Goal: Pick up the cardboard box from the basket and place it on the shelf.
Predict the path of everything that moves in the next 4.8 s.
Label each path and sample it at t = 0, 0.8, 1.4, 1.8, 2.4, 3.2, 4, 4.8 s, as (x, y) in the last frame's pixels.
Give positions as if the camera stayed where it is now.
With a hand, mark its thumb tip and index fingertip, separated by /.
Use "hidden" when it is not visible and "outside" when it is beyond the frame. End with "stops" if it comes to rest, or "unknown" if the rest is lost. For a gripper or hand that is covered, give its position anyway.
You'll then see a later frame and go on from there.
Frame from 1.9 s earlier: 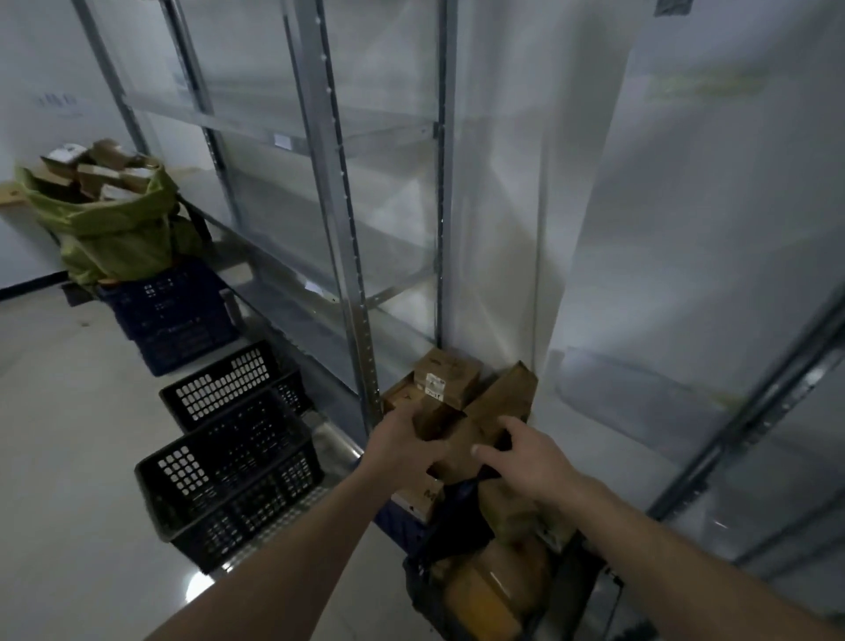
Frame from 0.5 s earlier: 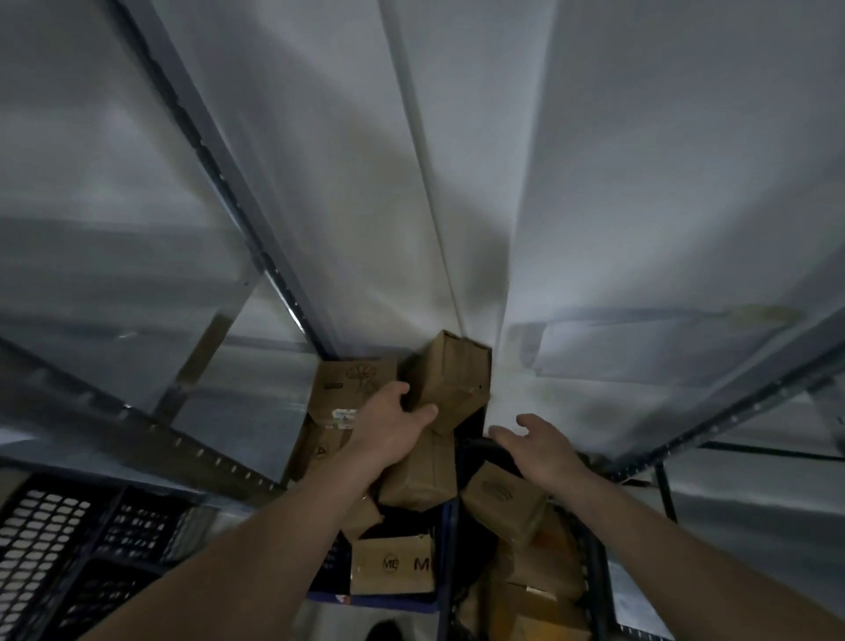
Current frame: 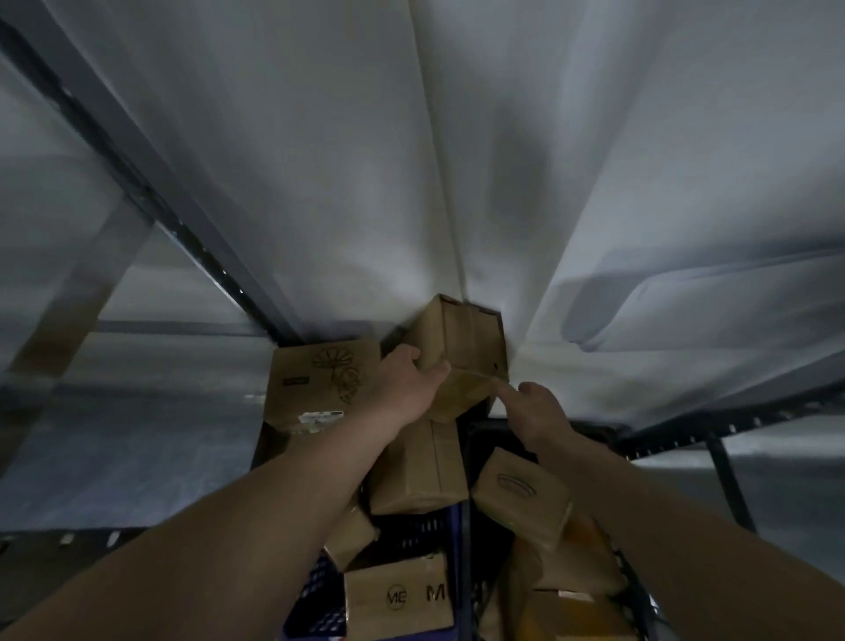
large cardboard box labeled 7786: (458, 354) (455, 390) (434, 444) (453, 414) (417, 436) (442, 459) (448, 452) (426, 488)
left hand: (447, 353)/(416, 343) (433, 399)/(412, 381) (404, 480)/(404, 460) (393, 476)/(399, 450) (349, 413)/(406, 443) (385, 449)/(394, 449) (429, 448)/(408, 422) (407, 507)/(420, 435)
right hand: (497, 380)/(504, 408) (499, 394)/(486, 415) (450, 489)/(450, 460) (482, 445)/(469, 446) (472, 428)/(469, 445) (470, 464)/(463, 428) (465, 442)/(511, 375) (428, 512)/(427, 461)

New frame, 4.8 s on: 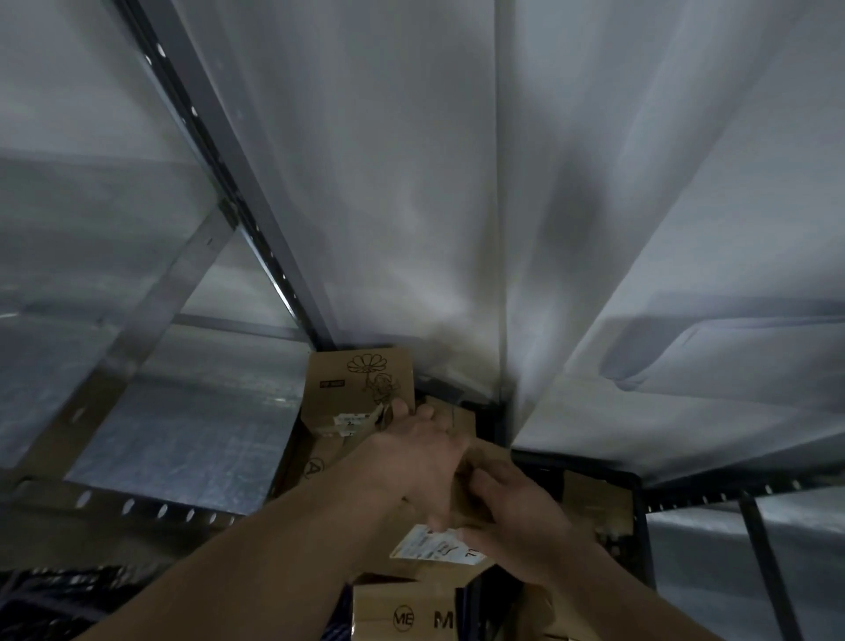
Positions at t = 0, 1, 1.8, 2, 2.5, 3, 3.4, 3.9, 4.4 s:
large cardboard box labeled 7786: (446, 509) (477, 457) (486, 433) (519, 456) hidden hidden hidden hidden hidden
left hand: (437, 521)/(453, 452) (466, 433)/(428, 383) (468, 424)/(426, 404) (462, 464)/(430, 414) unknown
right hand: (455, 529)/(457, 479) (497, 457)/(522, 444) (582, 391)/(517, 403) (622, 453)/(555, 435) unknown

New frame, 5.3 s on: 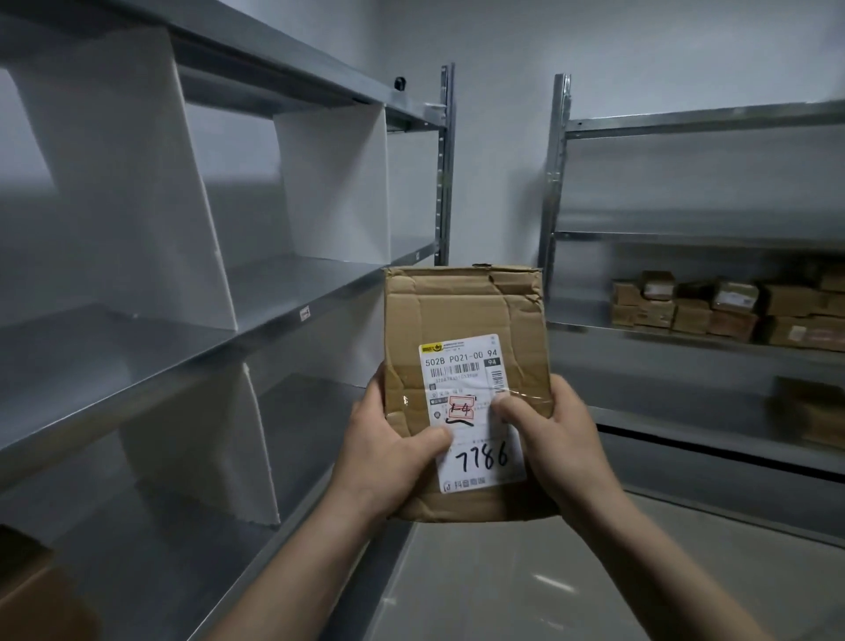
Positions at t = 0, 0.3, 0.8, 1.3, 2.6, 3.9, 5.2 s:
large cardboard box labeled 7786: (469, 393) (496, 318) (487, 267) (456, 220) (409, 213) (399, 211) hidden
left hand: (448, 438)/(423, 383) (481, 351)/(468, 320) (484, 280)/(468, 263) (456, 233)/(438, 217) (415, 232)/(398, 213) (403, 228)/(375, 206) (483, 289)/(460, 257)
right hand: (492, 398)/(502, 382) (513, 321)/(518, 310) (499, 273)/(501, 264) (464, 227)/(465, 221) (418, 228)/(416, 210) (420, 211)/(398, 204) (477, 270)/(470, 199)

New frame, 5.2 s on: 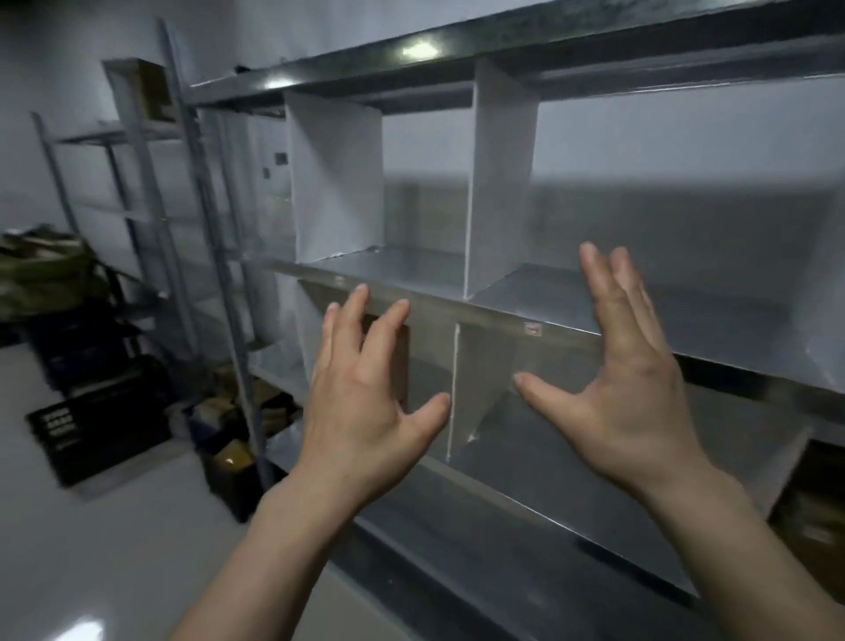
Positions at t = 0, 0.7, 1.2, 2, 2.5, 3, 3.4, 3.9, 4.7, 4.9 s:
left hand: (451, 395)/(402, 299) (186, 338)/(134, 292) (110, 323)/(67, 291) (76, 281)/(59, 258) (112, 264)/(100, 244) (140, 263)/(141, 250) (171, 274)/(175, 264) (203, 300)/(208, 294) (238, 338)/(239, 340) (235, 344)/(238, 345)
right hand: (511, 379)/(583, 237) (196, 314)/(231, 259) (136, 295)/(157, 260) (119, 269)/(139, 247) (148, 249)/(167, 234) (168, 260)/(183, 248) (191, 269)/(209, 262) (217, 299)/(233, 294) (241, 339)/(248, 336) (243, 346)/(251, 340)

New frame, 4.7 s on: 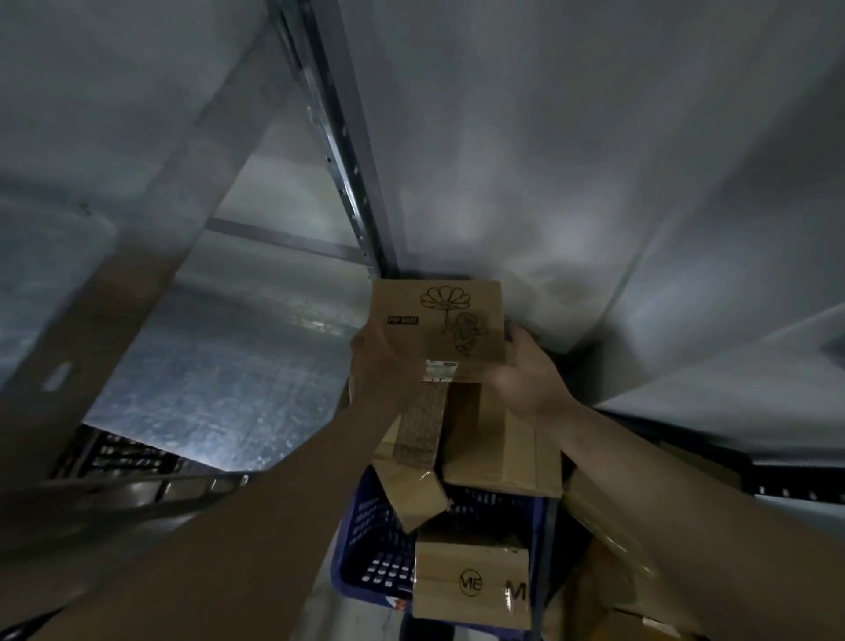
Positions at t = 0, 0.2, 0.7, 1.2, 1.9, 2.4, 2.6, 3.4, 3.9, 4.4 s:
small cardboard box with flower drawing: (437, 329) (436, 329) (490, 402) (482, 411) (629, 389) hidden hidden hidden hidden hidden
left hand: (417, 348)/(410, 344) (403, 366)/(395, 350) (439, 363)/(462, 347) (490, 412)/(476, 380) (750, 460)/(676, 326) unknown
right hand: (456, 364)/(474, 333) (457, 368)/(472, 333) (546, 396)/(546, 402) (518, 405)/(516, 401) (819, 390)/(788, 389) unknown

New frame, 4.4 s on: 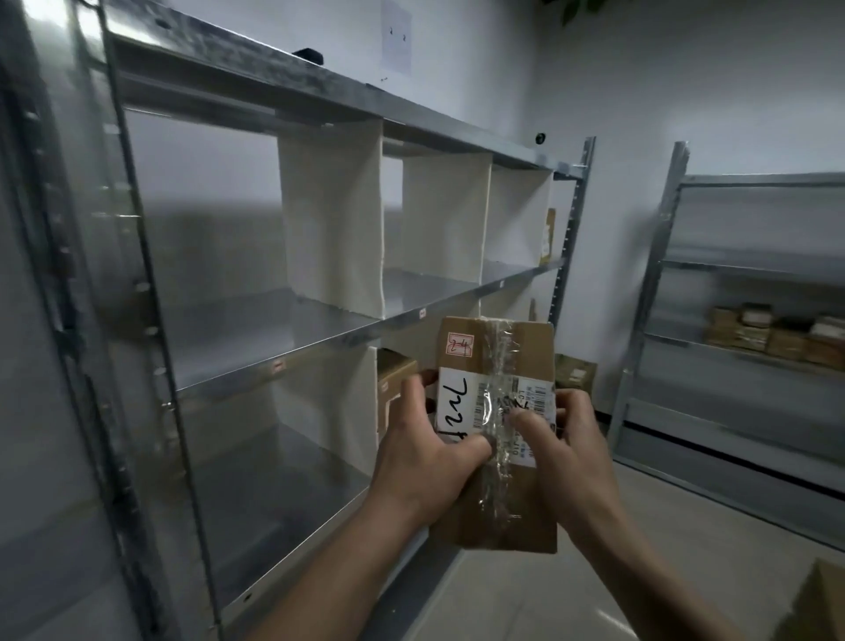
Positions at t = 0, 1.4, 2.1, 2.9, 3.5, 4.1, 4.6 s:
small cardboard box with flower drawing: (495, 432) (603, 313) (593, 308) (575, 312) (551, 318) (535, 325) (529, 326)
left hand: (494, 438)/(453, 380) (610, 299)/(590, 279) (596, 296)/(582, 280) (591, 296)/(574, 286) (567, 303)/(549, 296) (551, 313)/(540, 304) (554, 319)/(534, 310)
right hand: (504, 409)/(525, 400) (617, 289)/(622, 291) (602, 284)/(606, 286) (588, 291)/(591, 289) (564, 299)/(561, 296) (551, 310)/(546, 305) (554, 319)/(545, 311)

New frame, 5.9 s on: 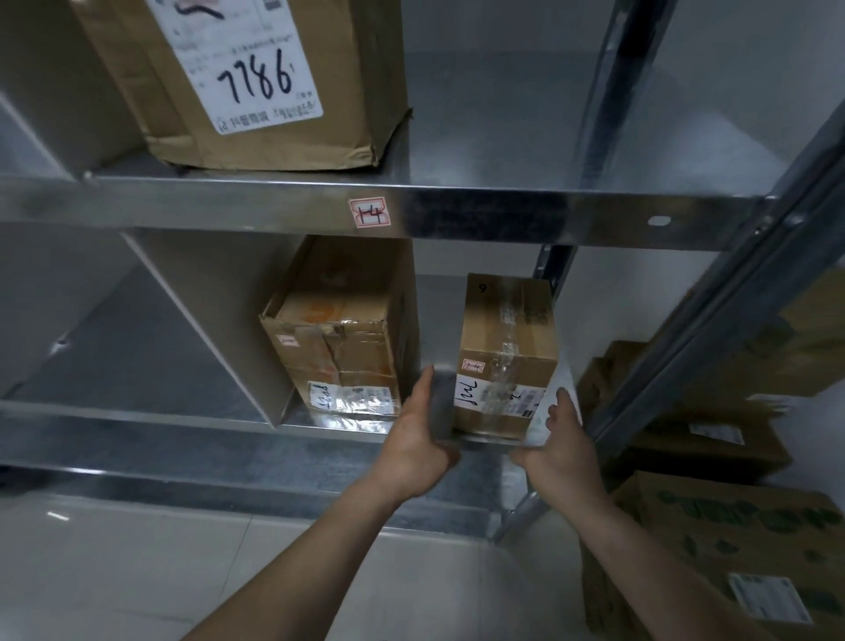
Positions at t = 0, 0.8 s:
left hand: (458, 450)/(428, 362) outside
right hand: (508, 444)/(548, 386) outside/(43, 444)

